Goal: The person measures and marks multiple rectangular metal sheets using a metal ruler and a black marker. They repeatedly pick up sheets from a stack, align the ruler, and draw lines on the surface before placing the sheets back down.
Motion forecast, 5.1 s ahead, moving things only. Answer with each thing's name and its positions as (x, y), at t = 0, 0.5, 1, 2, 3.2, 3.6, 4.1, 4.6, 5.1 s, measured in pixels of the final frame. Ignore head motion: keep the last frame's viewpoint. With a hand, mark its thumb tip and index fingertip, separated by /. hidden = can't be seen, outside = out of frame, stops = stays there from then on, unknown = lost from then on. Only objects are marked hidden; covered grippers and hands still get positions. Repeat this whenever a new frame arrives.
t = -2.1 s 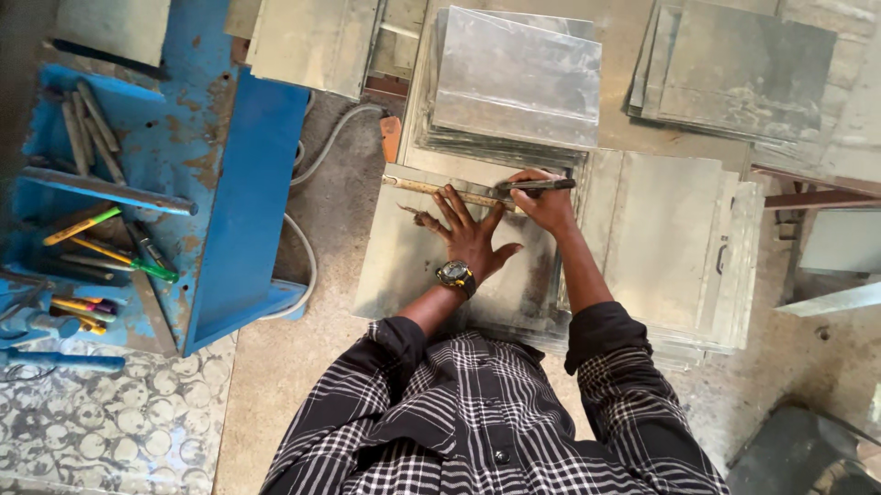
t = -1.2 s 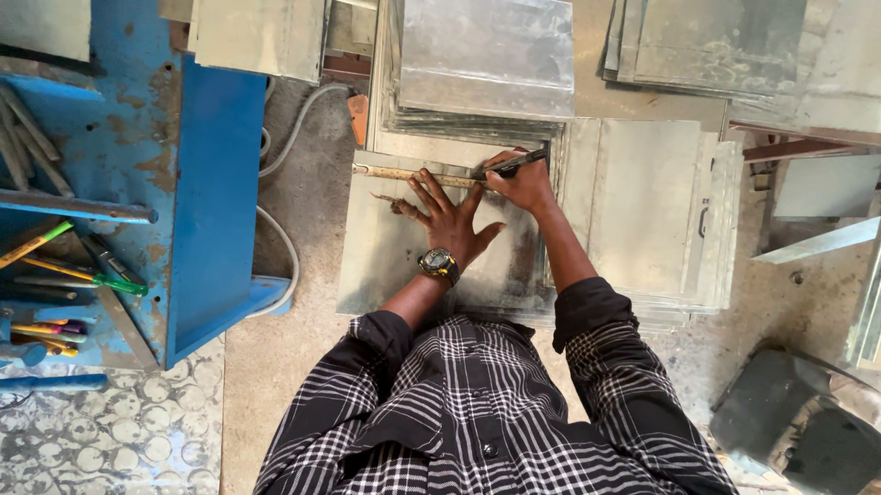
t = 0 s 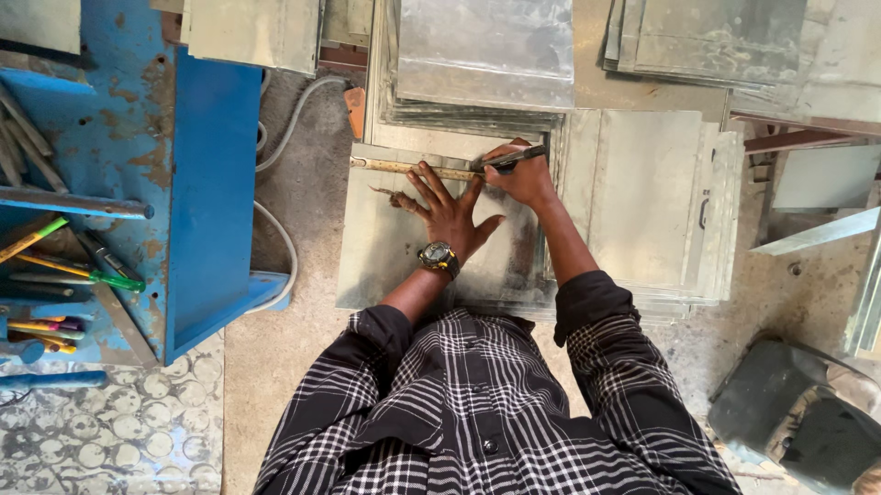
black marker: (515, 157) (514, 155) (516, 154) (505, 179) (465, 306) (464, 303) (470, 296) (473, 290) (471, 304)
yellow metal tape measure: (420, 169) (419, 169) (422, 171) (422, 169) (394, 290) (395, 286) (391, 281) (387, 282) (396, 277)
left hand: (501, 218)/(478, 171) (500, 218)/(479, 170) (500, 218)/(479, 171) (495, 219)/(476, 170) (462, 330)/(446, 290) (457, 328)/(444, 285) (459, 329)/(440, 279) (455, 326)/(442, 279) (455, 324)/(449, 278)
right hand: (487, 171)/(488, 157) (488, 167)/(490, 153) (489, 160)/(491, 145) (509, 183)/(493, 167) (457, 308)/(449, 296) (452, 308)/(451, 296) (473, 300)/(458, 288) (456, 294)/(451, 266) (461, 312)/(454, 288)

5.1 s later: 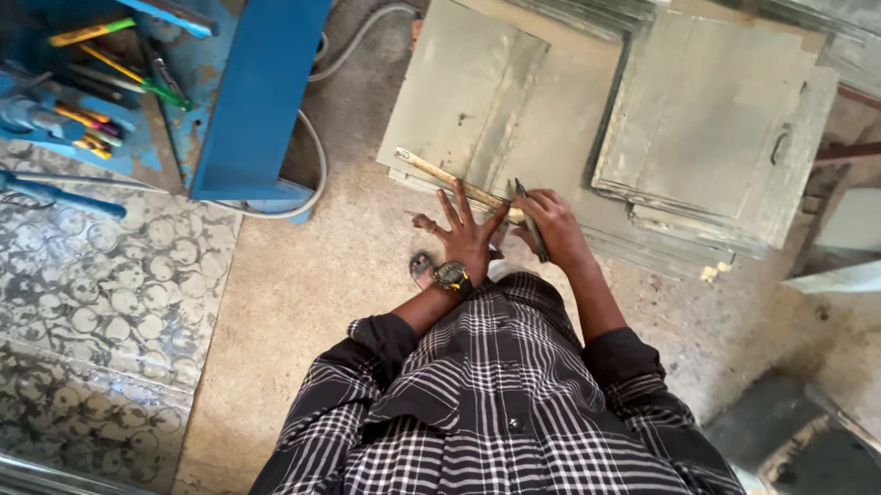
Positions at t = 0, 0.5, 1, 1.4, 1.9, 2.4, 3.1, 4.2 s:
black marker: (530, 221) (526, 215) (543, 205) (544, 194) (535, 190) (549, 203) (543, 197) (559, 183)
left hand: (499, 255)/(509, 201) (502, 252)/(505, 194) (502, 249)/(505, 190) (502, 253)/(505, 191) (500, 253)/(506, 194) (475, 238)/(505, 188) (506, 224)/(508, 190) (486, 231)/(509, 191)
right hand: (517, 230)/(518, 201) (518, 215)/(514, 201) (520, 199)/(518, 189) (519, 191)/(528, 180) (517, 193)/(513, 177) (544, 223)/(537, 203) (534, 216)/(526, 195) (535, 186)/(537, 169)

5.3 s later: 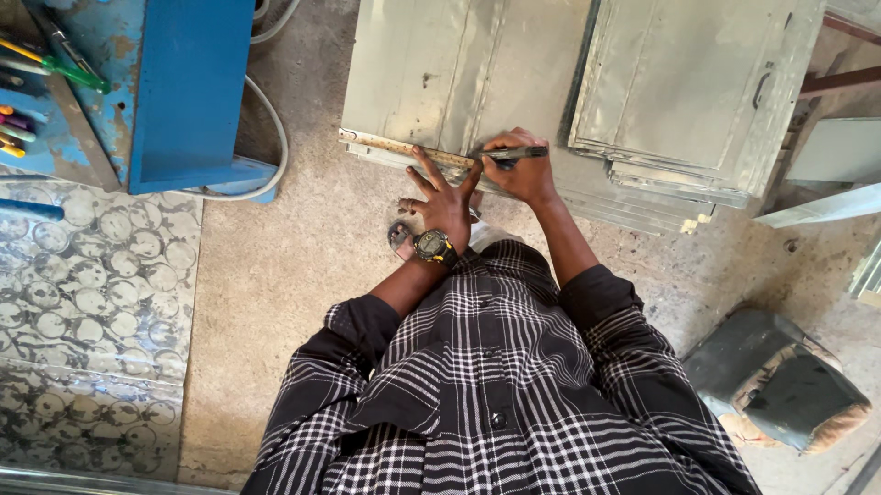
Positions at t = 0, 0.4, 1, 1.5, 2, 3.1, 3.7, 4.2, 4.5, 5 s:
black marker: (513, 153) (514, 154) (513, 156) (512, 156) (524, 152) (512, 170) (537, 157) (573, 155) (551, 140) (546, 165)
yellow metal tape measure: (417, 151) (418, 152) (418, 153) (418, 153) (421, 155) (427, 153) (516, 151) (552, 148) (528, 138) (526, 153)
rectangular metal sheet with dark spot: (420, 59) (420, 59) (420, 59) (420, 59) (420, 59) (420, 59) (413, 93) (295, 94) outside outside
left hand: (474, 194)/(478, 156) (462, 196)/(477, 156) (464, 195)/(478, 156) (472, 195)/(477, 157) (473, 195)/(478, 157) (475, 213)/(483, 155) (352, 154)/(340, 167) (213, 158)/(204, 162) outside outside
right hand: (484, 159)/(489, 151) (484, 160)/(489, 151) (484, 161)/(489, 152) (485, 160)/(489, 151) (500, 138)/(503, 119) (493, 180)/(496, 156) (506, 158)/(521, 141) (541, 156)/(553, 132) (519, 147)/(539, 137) (518, 149)/(541, 155)

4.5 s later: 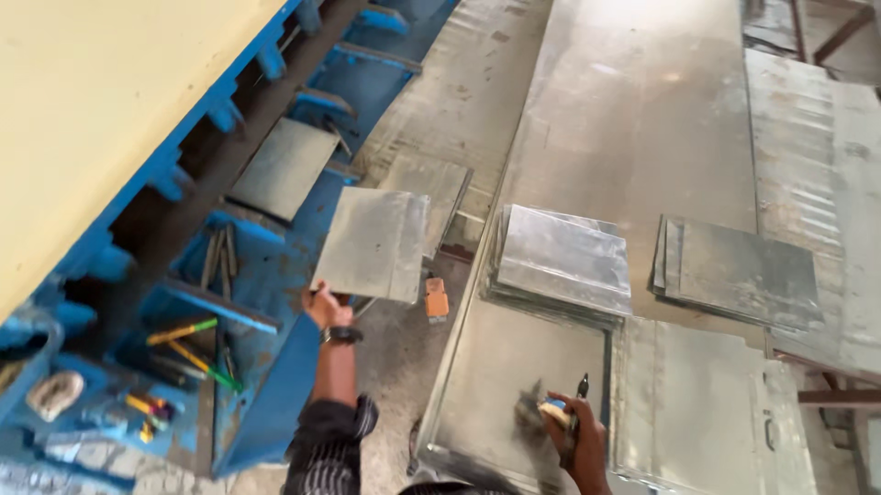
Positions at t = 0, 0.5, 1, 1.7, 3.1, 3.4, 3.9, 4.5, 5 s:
black marker: (574, 412) (575, 433) (585, 443) (609, 453) (512, 394) (543, 370) (544, 364) stops
yellow metal tape measure: (555, 410) (556, 421) (569, 425) (588, 437) (484, 365) (479, 337) stops
rectangular metal sheet with dark spot: (373, 243) (410, 185) (411, 212) stops
shiny creased rectangular metal sheet: (564, 260) (564, 260) (564, 260) (530, 255) (453, 389) stops
left hand: (318, 269)/(309, 269) (365, 200)/(362, 205) (432, 213)/(423, 211) (490, 244)/(487, 234) (466, 352)/(465, 356) (426, 312)/(417, 316) (437, 321)/(420, 321) (451, 336)/(436, 320) (508, 367)/(482, 327)
right hand: (548, 418)/(564, 409) (548, 417)/(569, 424) (559, 421)/(581, 426) (577, 436)/(599, 441) (508, 384)/(490, 376) (546, 368)/(535, 356) (549, 363)/(535, 349) (545, 359)/(533, 348) (541, 361)/(531, 351)

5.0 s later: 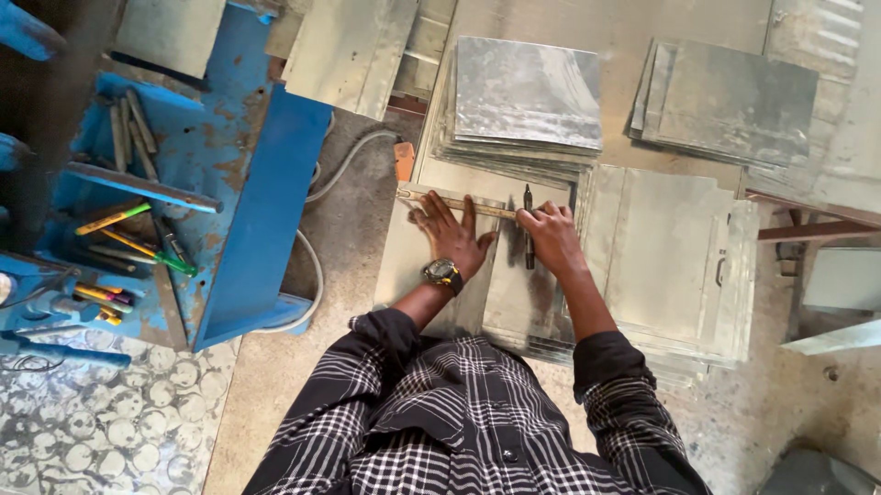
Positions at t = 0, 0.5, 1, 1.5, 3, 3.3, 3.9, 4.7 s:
black marker: (529, 227) (527, 225) (542, 201) (535, 196) (535, 199) stops
left hand: (496, 233)/(466, 192) (519, 257)/(511, 211) stops
right hand: (531, 225)/(520, 216) (521, 244)/(522, 221) (518, 201)/(520, 188) (513, 209)/(513, 197) stops

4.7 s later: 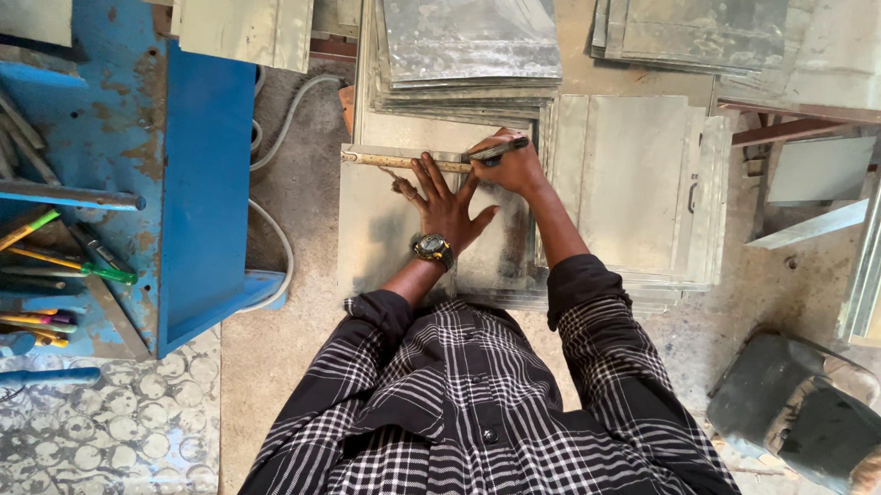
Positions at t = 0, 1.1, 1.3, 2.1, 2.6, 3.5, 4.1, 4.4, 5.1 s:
black marker: (498, 148) (490, 181) (477, 227) (464, 271) (462, 265) stops
yellow metal tape measure: (410, 162) (405, 168) (393, 216) (389, 261) stops
left hand: (495, 210)/(473, 163) (482, 217)/(469, 169) (472, 254)/(458, 215) (461, 291)/(449, 257) (457, 289)/(448, 254) (455, 289)/(441, 249) (451, 286)/(442, 247) stops
right hand: (474, 164)/(473, 151) (491, 181)/(477, 169) (475, 229)/(466, 217) (467, 271)/(453, 262) (468, 264)/(452, 257) (464, 253)/(441, 251) stops

